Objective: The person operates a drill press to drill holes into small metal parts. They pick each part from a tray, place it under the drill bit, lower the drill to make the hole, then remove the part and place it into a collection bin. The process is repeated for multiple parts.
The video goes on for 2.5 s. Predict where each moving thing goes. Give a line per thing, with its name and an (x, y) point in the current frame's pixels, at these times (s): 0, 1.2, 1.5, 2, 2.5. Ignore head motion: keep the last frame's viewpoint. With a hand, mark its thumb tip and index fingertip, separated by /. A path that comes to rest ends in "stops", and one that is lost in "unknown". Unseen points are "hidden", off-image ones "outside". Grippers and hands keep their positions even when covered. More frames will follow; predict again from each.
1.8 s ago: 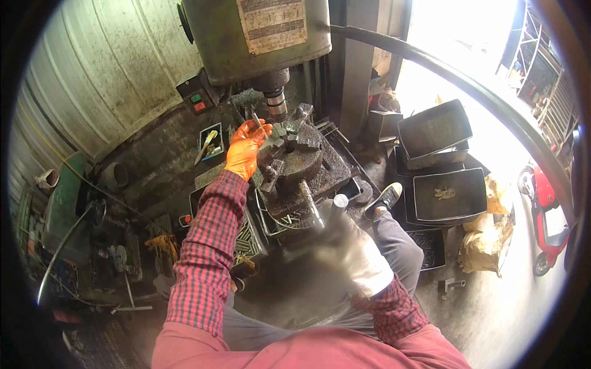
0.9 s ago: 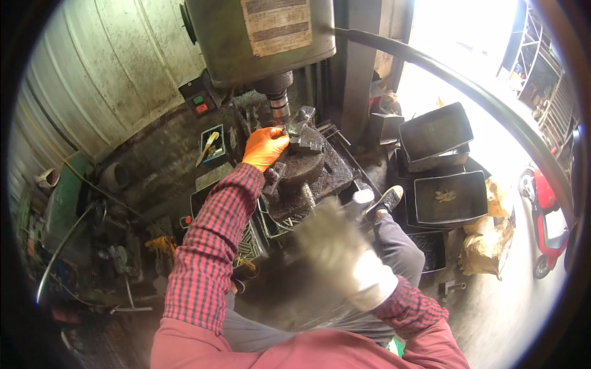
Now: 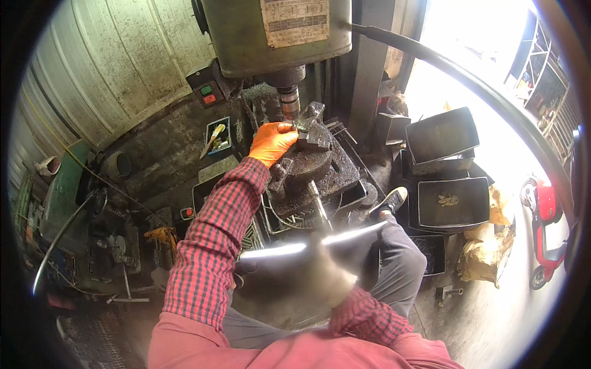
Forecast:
steel T-handle chuck key: (330, 239) (345, 241) (345, 241) (336, 241) (334, 240)
small wooden-handled brush: (212, 140) (208, 136) (209, 146) (239, 146) (231, 135)
left hand: (296, 135)/(295, 134) (199, 143)/(197, 139) (201, 142)/(199, 141) (214, 155)/(219, 154) (216, 142)/(218, 141)
right hand: (311, 241)/(289, 238) (379, 200)/(389, 206) (381, 201)/(391, 205) (375, 199)/(387, 204) (375, 201)/(386, 206)

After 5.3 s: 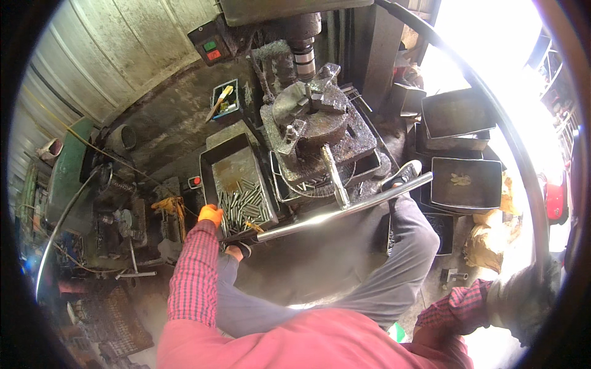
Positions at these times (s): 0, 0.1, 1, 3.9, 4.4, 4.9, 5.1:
long curved drill feed lever: hidden (501, 126) (506, 128) hidden hidden (539, 82) (540, 95)
short steel pin: hidden (204, 194) (220, 184) (222, 176) (224, 176) (234, 178) (247, 183)
left hand: (223, 210)/(214, 207) (209, 198)/(211, 198) (217, 184)/(218, 180) (217, 174)/(222, 173) (220, 174)/(224, 173) (231, 175)/(235, 174) (253, 185)/(255, 186)

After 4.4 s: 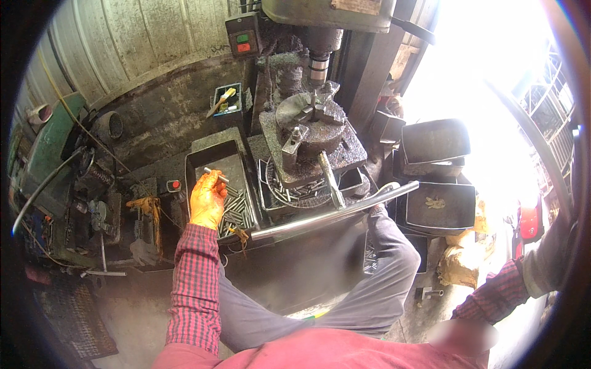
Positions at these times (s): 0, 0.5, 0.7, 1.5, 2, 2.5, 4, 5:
steel T-handle chuck key: (342, 211) (342, 211) (342, 211) (336, 216) (317, 222) (339, 208) (359, 200) (341, 211)
short steel pin: (216, 175) (226, 178) (241, 184) hidden hidden (208, 221) (308, 98) (309, 100)
left hand: (213, 172)/(216, 172) (224, 174)/(227, 175) (247, 185)/(248, 187) (272, 212)/(267, 208) (268, 226)/(268, 228) (205, 222)/(204, 215) (310, 103)/(307, 100) (310, 106)/(306, 104)

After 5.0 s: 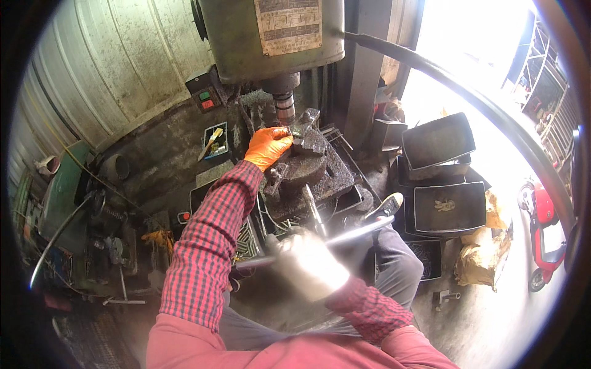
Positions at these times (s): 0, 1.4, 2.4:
left hand: (292, 138)/(290, 135) (272, 142)/(262, 125) (226, 184)/(216, 177)
right hand: (280, 253)/(274, 234) (349, 212)/(361, 182) (362, 207)/(379, 214)

